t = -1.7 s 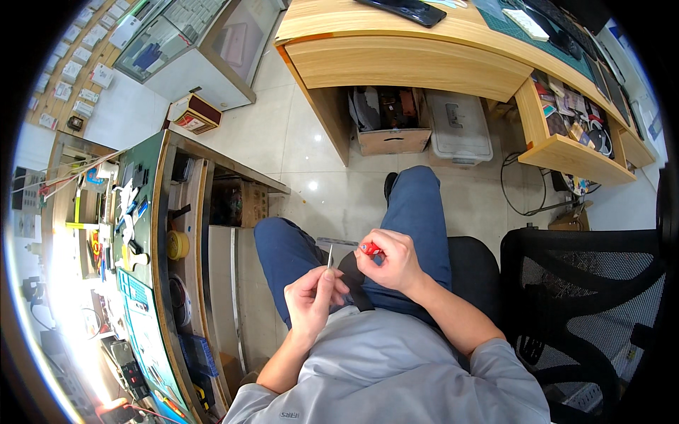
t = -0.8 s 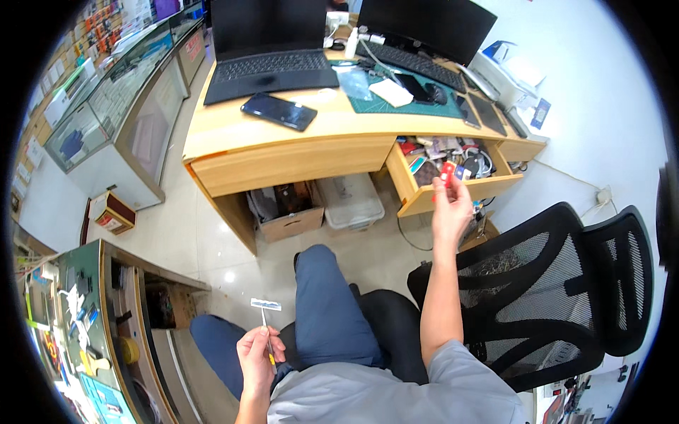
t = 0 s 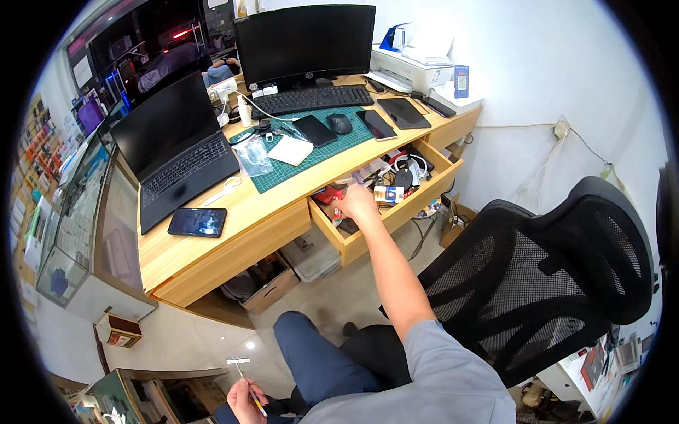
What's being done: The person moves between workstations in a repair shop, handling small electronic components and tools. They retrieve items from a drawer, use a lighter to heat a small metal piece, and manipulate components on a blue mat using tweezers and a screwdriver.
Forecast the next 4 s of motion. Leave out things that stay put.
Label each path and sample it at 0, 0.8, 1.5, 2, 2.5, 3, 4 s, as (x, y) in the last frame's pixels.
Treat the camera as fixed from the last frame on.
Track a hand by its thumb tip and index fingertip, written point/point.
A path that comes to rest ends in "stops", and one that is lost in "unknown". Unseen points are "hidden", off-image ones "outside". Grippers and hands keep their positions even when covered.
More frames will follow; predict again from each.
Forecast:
metal tweezers: (250, 389) (256, 385) (218, 407) hidden outside outside hidden
half razor blade: (239, 360) (245, 353) (205, 394) hidden outside stops
left hand: (239, 381)/(251, 383) (246, 373)/(258, 375) (224, 414)/(231, 408) unknown
right hand: (335, 204)/(348, 202) (359, 235)/(381, 219) (345, 203)/(346, 191) (262, 383)/(241, 376) (249, 406)/(234, 405) outside outside

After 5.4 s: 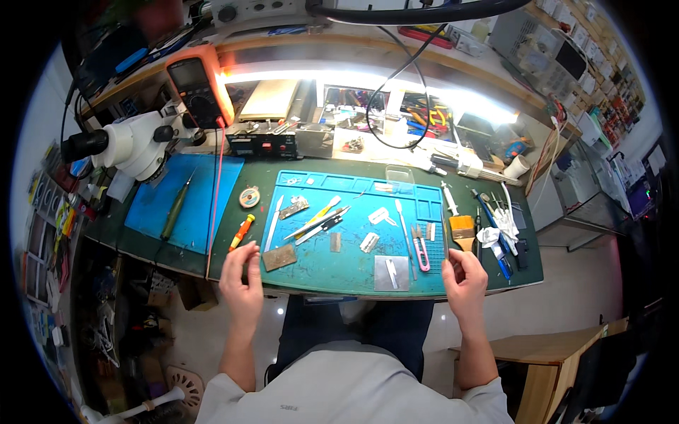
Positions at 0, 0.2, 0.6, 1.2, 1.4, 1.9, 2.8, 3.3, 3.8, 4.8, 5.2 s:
metal tweezers: (446, 244) (442, 226) (434, 220) stops
slim silver-handled tool: (317, 224) (317, 224) (327, 218) (377, 246) (378, 253) (229, 204) (228, 203) (223, 215) stops
small round wire spool: (249, 197) (249, 197) (249, 197) (249, 197) (249, 197) (249, 197) (249, 197) (249, 197) (249, 197) (247, 191) (249, 172)
left hand: (254, 257)/(254, 246) (250, 232)/(251, 219) (306, 235)/(309, 221) (357, 268)/(363, 258) (366, 283)/(369, 273) (237, 226)/(230, 221) (249, 223)/(246, 216) (294, 228)/(295, 215) (300, 217)/(301, 211) (246, 199)/(243, 185) (244, 183)/(243, 175)
right hand: (442, 264)/(445, 254) (445, 245)/(448, 236) (436, 243)/(441, 235) (402, 257)/(405, 240) (376, 258)/(377, 247) (402, 266)/(397, 256) (445, 262)/(443, 255) (452, 261)/(450, 254) stops

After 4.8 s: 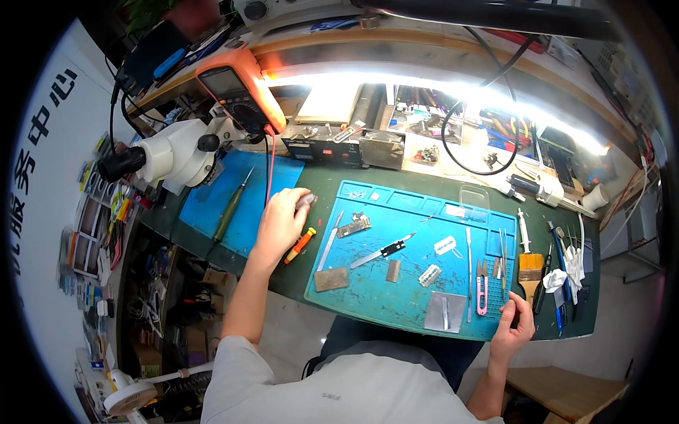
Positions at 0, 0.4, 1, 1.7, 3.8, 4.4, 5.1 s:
small round wire spool: (307, 200) (310, 180) stops
flat gray metal strip: hidden (311, 208) (361, 224) (429, 246) (433, 250) (453, 214) (451, 207)
left hand: (306, 206)/(303, 190) (305, 188)/(305, 179) (317, 212)/(311, 213) (416, 236)/(422, 238) (415, 248)/(420, 243) (366, 175)/(367, 177) (358, 172)/(357, 162)
right hand: (511, 303)/(509, 295) (513, 303)/(512, 295) (513, 307)/(512, 298) (446, 248)/(441, 243) (449, 248)/(442, 238) (471, 220)/(472, 216) (463, 213)/(461, 207)

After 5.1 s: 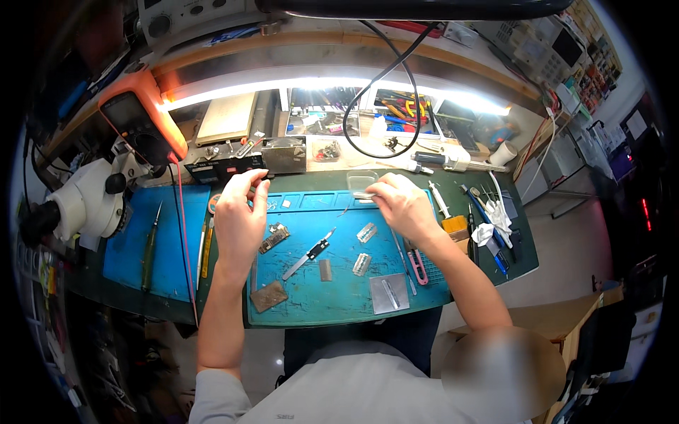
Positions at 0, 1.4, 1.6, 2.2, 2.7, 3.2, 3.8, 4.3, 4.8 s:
left hand: (266, 183)/(263, 172) (287, 205)/(285, 190) (286, 205)/(288, 194) (266, 198)/(263, 164) (271, 198)/(264, 164) (288, 200)/(285, 169) (287, 200)/(292, 189) (304, 218)/(314, 194) (378, 319)/(387, 273)
right hand: (376, 198)/(373, 193) (434, 174)/(434, 169) (435, 174)/(437, 169) (366, 145)/(388, 123) (435, 145)/(444, 142) (487, 32)/(500, 38) (513, 99)/(513, 90) (466, 272)/(471, 260) (466, 271)/(474, 255)

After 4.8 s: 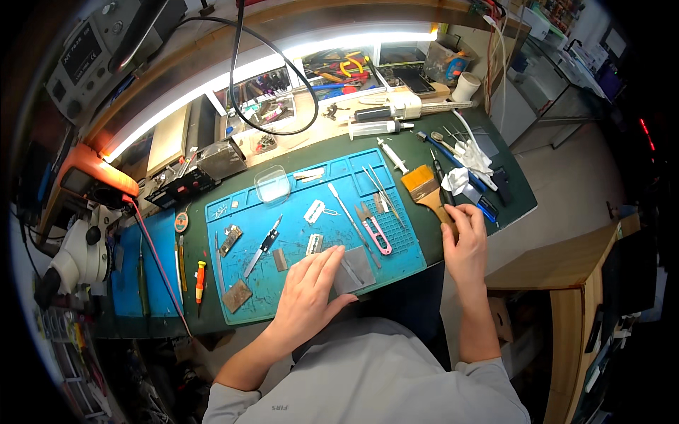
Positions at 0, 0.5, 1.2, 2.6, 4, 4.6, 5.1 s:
half razor blade: (353, 271) (353, 271) (353, 271) (353, 271) (353, 271) (299, 231) (289, 224)
left hand: (350, 300)/(342, 250) (310, 280)/(309, 263) (321, 280)/(321, 263) (275, 213)/(275, 205) (264, 228)/(262, 221) (287, 238)/(285, 226) (283, 233)/(285, 219)
right hand: (446, 227)/(450, 208) (375, 295)/(371, 271) (364, 300)/(357, 283) (329, 184)/(338, 180) (320, 214)/(322, 210) (313, 230)/(315, 223) (305, 225)/(303, 218)

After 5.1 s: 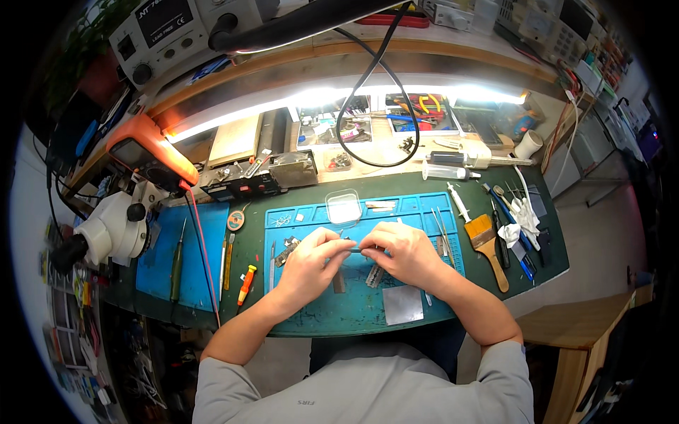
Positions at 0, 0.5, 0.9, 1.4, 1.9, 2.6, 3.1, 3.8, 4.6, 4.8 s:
half razor blade: (356, 250) (359, 248) (348, 246) (352, 255) (352, 263) (353, 267) (352, 262) (344, 254) (346, 256) (347, 260)
left hand: (345, 255)/(350, 243) (344, 251)/(348, 229) (342, 241)/(341, 225) (353, 255)/(350, 249) (347, 248)/(346, 241) (356, 261)/(357, 254) (358, 256)/(355, 249) (358, 244)/(357, 232) (352, 247)/(354, 240) (352, 250)/(355, 247)
right hand: (368, 252)/(368, 246) (370, 250)/(370, 244) (376, 246)/(377, 243) (370, 251)/(376, 247) (374, 255)/(377, 251) (381, 253)/(378, 252) (377, 252)/(376, 247) (384, 238)/(380, 234) (368, 256)/(363, 248) (363, 260)/(357, 243)

